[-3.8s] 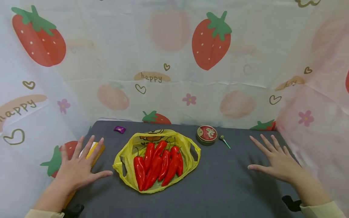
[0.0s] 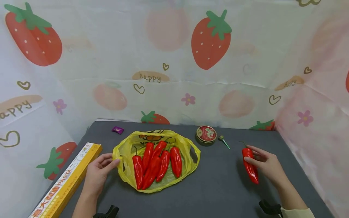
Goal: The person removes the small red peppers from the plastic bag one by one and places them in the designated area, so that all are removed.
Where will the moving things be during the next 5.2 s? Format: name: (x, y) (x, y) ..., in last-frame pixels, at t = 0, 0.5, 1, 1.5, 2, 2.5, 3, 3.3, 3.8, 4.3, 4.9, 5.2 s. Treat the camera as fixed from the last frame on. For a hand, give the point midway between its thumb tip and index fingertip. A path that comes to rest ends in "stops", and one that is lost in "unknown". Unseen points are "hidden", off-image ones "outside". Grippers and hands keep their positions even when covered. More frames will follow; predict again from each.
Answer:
red chili pepper: (250, 165) (263, 173) (265, 173) stops
red chili pepper: (176, 162) (176, 162) (176, 162) (176, 162) (176, 162) (176, 162) (176, 162) (176, 162) (176, 162) (176, 163) (177, 167) (186, 168)
right hand: (239, 148) (249, 156) (251, 153) (243, 145) (225, 143) (204, 143) (187, 145) (179, 146) (171, 149) (170, 151) (171, 153) (180, 151)

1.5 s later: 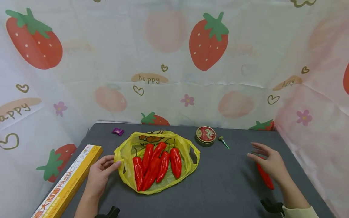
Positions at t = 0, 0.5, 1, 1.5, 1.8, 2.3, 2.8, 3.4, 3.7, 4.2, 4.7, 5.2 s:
red chili pepper: (176, 163) (176, 163) (176, 163) (176, 163) (176, 163) (176, 163) (174, 163) (175, 166) (184, 166) (210, 163) (227, 165) (242, 165)
right hand: (242, 145) (224, 143) (203, 143) (186, 145) (178, 147) (171, 150) (170, 152) (170, 153) (179, 152) (203, 149) (219, 150) (233, 151)

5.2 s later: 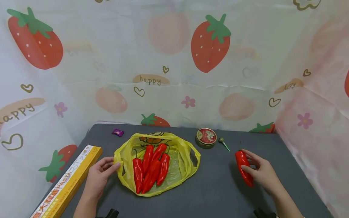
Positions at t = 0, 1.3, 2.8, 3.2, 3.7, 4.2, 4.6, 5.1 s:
red chili pepper: (244, 168) (253, 177) (260, 177) stops
right hand: (234, 154) (242, 164) (214, 148) (196, 148) (183, 150) (171, 151) (165, 152) (161, 155)

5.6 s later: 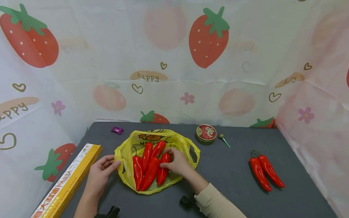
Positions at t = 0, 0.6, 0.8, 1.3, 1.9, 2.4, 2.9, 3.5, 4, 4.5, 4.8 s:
red chili pepper: (163, 169) (173, 168) (178, 167) (192, 168) (219, 167) (233, 169) (244, 173) (251, 178) stops
right hand: (161, 155) (168, 151) (171, 152) (184, 154) (210, 150) (223, 152) (233, 157) (238, 161) (239, 160) (231, 154) (217, 150)

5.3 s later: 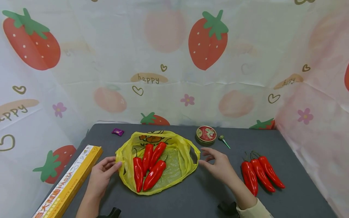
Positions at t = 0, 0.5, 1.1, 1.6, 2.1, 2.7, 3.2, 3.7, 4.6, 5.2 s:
red chili pepper: (155, 176) (155, 176) (155, 176) (154, 176) (153, 178) (163, 171) (179, 170) (193, 168) (219, 170) (237, 177)
right hand: (195, 152) (177, 153) (163, 157) (158, 162) (158, 163) (163, 153) (173, 150) (185, 152) (210, 154) (225, 162)

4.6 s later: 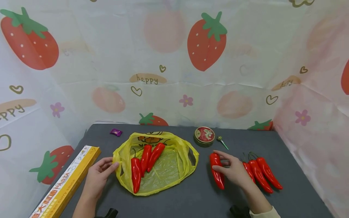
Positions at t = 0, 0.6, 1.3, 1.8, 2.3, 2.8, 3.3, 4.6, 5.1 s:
red chili pepper: (217, 171) (235, 178) (238, 178) stops
red chili pepper: (155, 156) (155, 156) (155, 156) (155, 156) (155, 156) (155, 156) (155, 157) (161, 159) (171, 160)
right hand: (208, 155) (223, 163) (226, 161) (209, 151) (186, 148) (167, 145) (158, 143) (158, 143) (168, 142)

